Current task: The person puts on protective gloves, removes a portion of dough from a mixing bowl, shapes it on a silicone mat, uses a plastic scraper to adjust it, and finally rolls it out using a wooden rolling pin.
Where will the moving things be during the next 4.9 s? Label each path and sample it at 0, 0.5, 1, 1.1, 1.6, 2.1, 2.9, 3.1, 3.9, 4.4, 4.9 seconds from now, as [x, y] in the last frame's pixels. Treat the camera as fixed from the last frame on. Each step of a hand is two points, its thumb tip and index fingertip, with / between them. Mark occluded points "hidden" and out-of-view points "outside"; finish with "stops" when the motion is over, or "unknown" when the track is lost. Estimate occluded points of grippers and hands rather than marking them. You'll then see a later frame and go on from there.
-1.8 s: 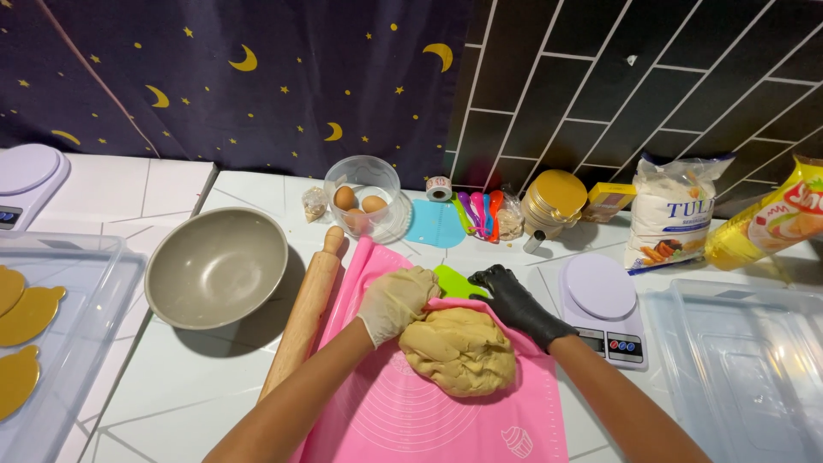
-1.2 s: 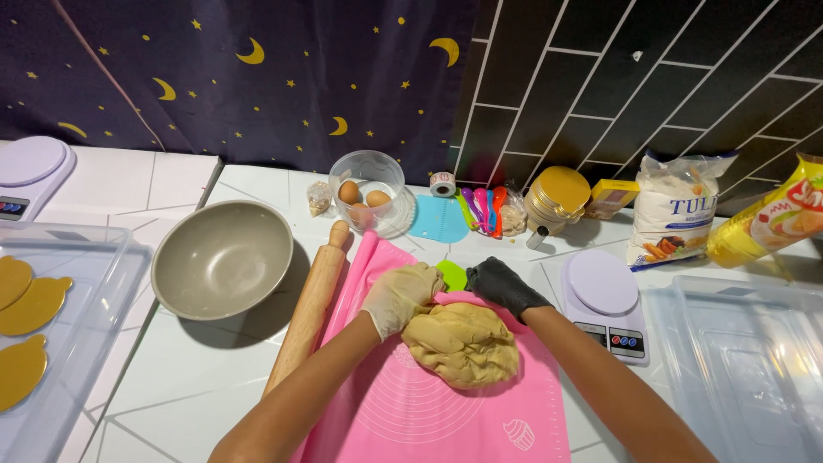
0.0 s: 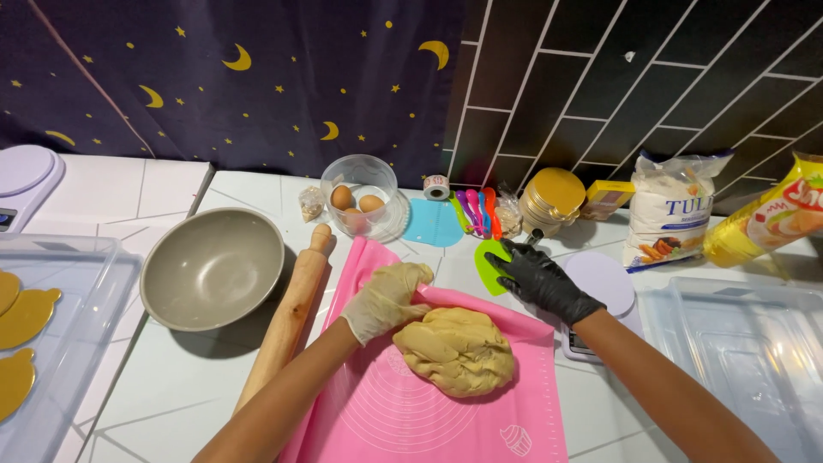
pink silicone baking mat: [428, 379] [433, 371] [437, 370] [437, 371] [436, 369] [439, 366] [439, 367] [438, 368] [436, 368] [435, 359] [435, 359]
green plastic dough scraper: [492, 266] [485, 260] [476, 258] [473, 257] [473, 253] [477, 257] [471, 258] [473, 260] [536, 336] [522, 323] [532, 359]
left hand: [434, 307]/[426, 287] [435, 275]/[429, 261] [447, 287]/[446, 265] [459, 299]/[459, 269] [460, 301]/[456, 273] [462, 300]/[458, 271] [462, 292]/[445, 261] [462, 292]/[444, 262] [456, 271]/[448, 276] [449, 312]/[450, 321] [454, 315]/[452, 317]
right hand: [495, 284]/[486, 256] [474, 287]/[513, 266] [475, 288]/[496, 254] [475, 286]/[488, 246] [485, 266]/[500, 239] [469, 266]/[493, 247] [452, 274]/[461, 238] [453, 275]/[460, 241] [532, 341]/[529, 328] [521, 313]/[530, 296] [522, 348]/[527, 332]

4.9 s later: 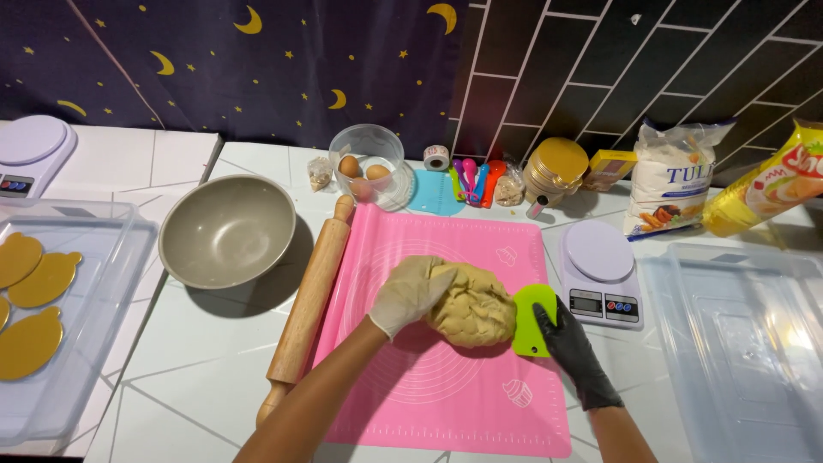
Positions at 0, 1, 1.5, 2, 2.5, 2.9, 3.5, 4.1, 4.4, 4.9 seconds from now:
green plastic dough scraper: [534, 320] [470, 302] [451, 267] [467, 288] [467, 308] [458, 311] [466, 326] [468, 267] [449, 260] [448, 251]
left hand: [461, 275]/[458, 279] [435, 289]/[441, 267] [434, 283]/[438, 264] [426, 277]/[432, 263] [444, 281]/[439, 261] [446, 283]/[438, 263] [443, 277]/[437, 265] [435, 272]/[427, 278] [434, 270]/[430, 273] [426, 271]/[422, 271]
right hand: [524, 309]/[529, 296] [474, 301]/[479, 264] [452, 274]/[458, 235] [469, 276]/[472, 243] [508, 321]/[477, 283] [465, 326]/[463, 282] [463, 315]/[467, 283] [476, 263]/[478, 217] [462, 266]/[460, 222] [452, 269]/[451, 234]

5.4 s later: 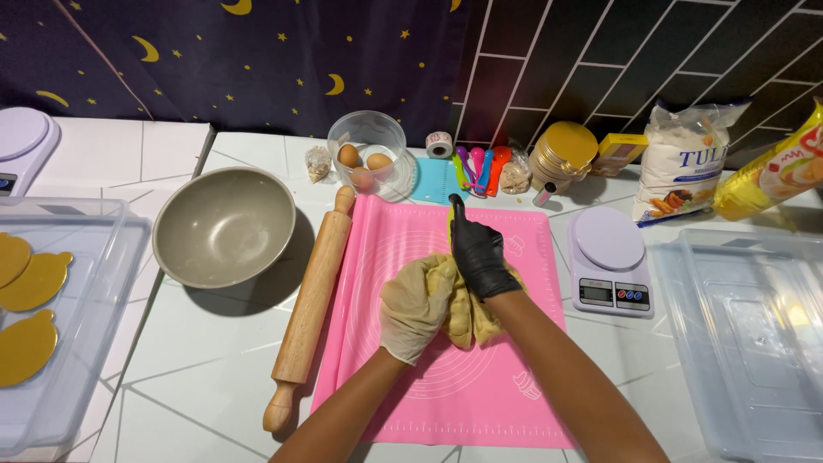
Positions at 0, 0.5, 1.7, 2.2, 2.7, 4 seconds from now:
green plastic dough scraper: [453, 229] [471, 282] [494, 330] [543, 293] [537, 296] [541, 234]
lump of yellow dough: [472, 301] [475, 297] [494, 292] stops
wedge of yellow dough: hidden hidden [444, 298] [431, 299] [236, 207] [233, 241]
left hand: [452, 267]/[443, 260] [434, 270]/[426, 264] [442, 282]/[437, 261] [418, 297]/[412, 287] [252, 215]/[236, 207] [442, 255]/[445, 250]
right hand: [460, 226]/[464, 195] [479, 277]/[482, 242] [508, 312]/[508, 278] [562, 283]/[556, 262] [555, 286]/[554, 264] [562, 232]/[565, 216]

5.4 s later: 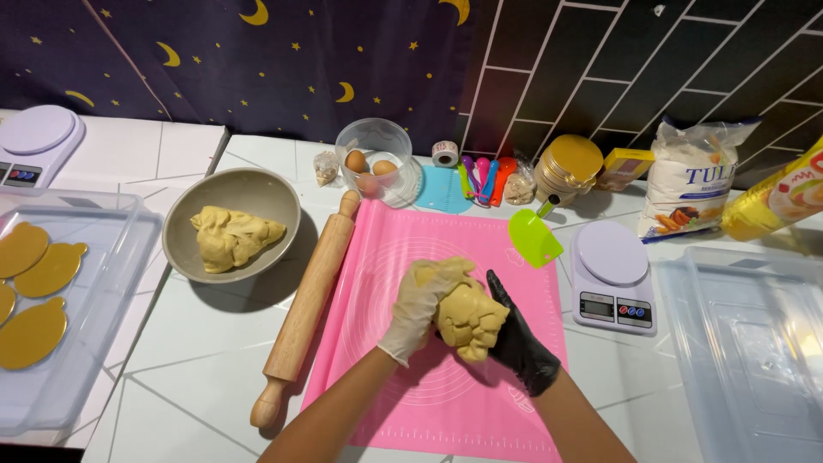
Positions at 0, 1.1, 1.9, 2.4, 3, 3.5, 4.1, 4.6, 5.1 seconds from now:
lump of yellow dough: [469, 318] [466, 290] [466, 284] [476, 306] [460, 292] [456, 292] [458, 297] [447, 292] [501, 278]
left hand: [463, 263]/[464, 262] [455, 278]/[450, 254] [449, 264]/[453, 254] [488, 301]/[468, 255] [450, 267]/[443, 236] [468, 266]/[464, 256] [425, 259]/[458, 260] [401, 254]/[439, 239] [389, 255]/[447, 241]
right hand: [489, 274]/[454, 280] [476, 276]/[493, 244] [466, 284]/[489, 253] [498, 273]/[483, 271] [477, 270]/[475, 246] [445, 301]/[472, 251] [482, 268]/[468, 253] [438, 310]/[464, 257] [466, 278]/[460, 265]

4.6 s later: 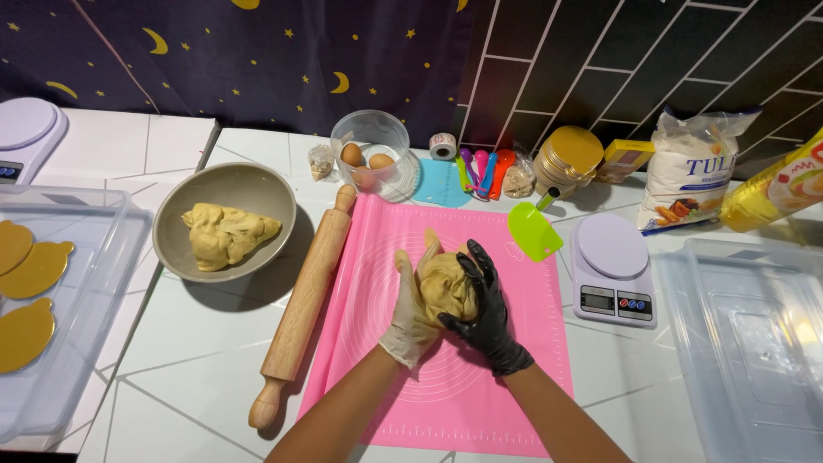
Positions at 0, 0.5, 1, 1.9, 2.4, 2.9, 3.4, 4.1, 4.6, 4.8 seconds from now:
wooden rolling pin: [307, 293] [307, 293] [307, 293] [307, 293] [312, 275] [449, 281] [458, 289] [455, 285] [453, 324] [453, 295]
lump of yellow dough: [446, 291] [500, 275] [454, 308] stops
left hand: [399, 252]/[438, 236] [388, 254]/[446, 239] [364, 244]/[405, 230] [422, 280]/[407, 262] [336, 299]/[298, 283] [469, 321]/[457, 271] [437, 264]/[406, 284] [442, 258]/[419, 251] [430, 338]/[417, 287] [443, 288]/[422, 241]
right hand: [437, 309]/[463, 255] [465, 275]/[459, 262] [440, 325]/[456, 269] [504, 282]/[485, 262] [497, 296]/[495, 290] [507, 311]/[528, 258] [496, 295]/[503, 281] [489, 273]/[496, 276] [485, 345]/[499, 301] [486, 296]/[489, 261]

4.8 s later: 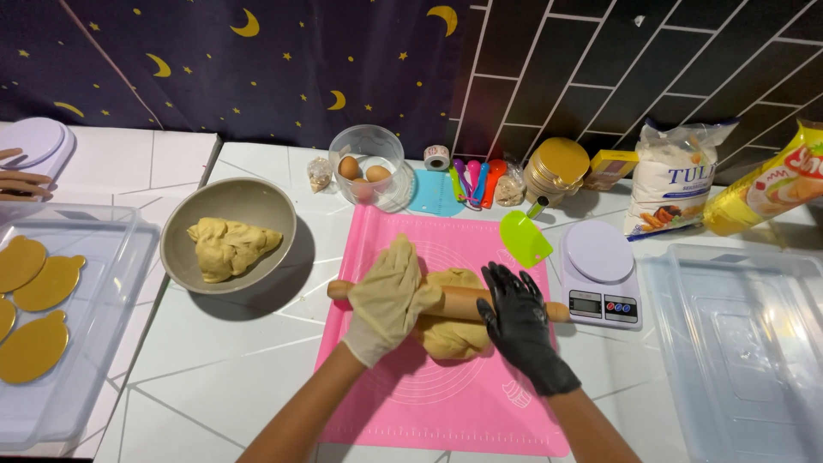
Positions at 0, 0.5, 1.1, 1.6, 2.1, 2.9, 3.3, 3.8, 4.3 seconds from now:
wooden rolling pin: [449, 301] [449, 282] [449, 297] [448, 360] [448, 309] [450, 320] [450, 265] [450, 316] [450, 264]
left hand: [439, 295]/[419, 250] [434, 266]/[410, 232] [437, 261]/[413, 223] [429, 371]/[408, 311] [435, 281]/[412, 231] [437, 323]/[410, 267] [436, 216]/[413, 188] [437, 329]/[412, 279] [432, 236]/[417, 245]
right hand: [481, 301]/[483, 267] [479, 270]/[479, 249] [477, 259]/[488, 234] [479, 383]/[495, 342] [478, 292]/[484, 258] [482, 325]/[488, 287] [478, 226]/[490, 230] [480, 331]/[493, 294] [473, 235]/[484, 224]

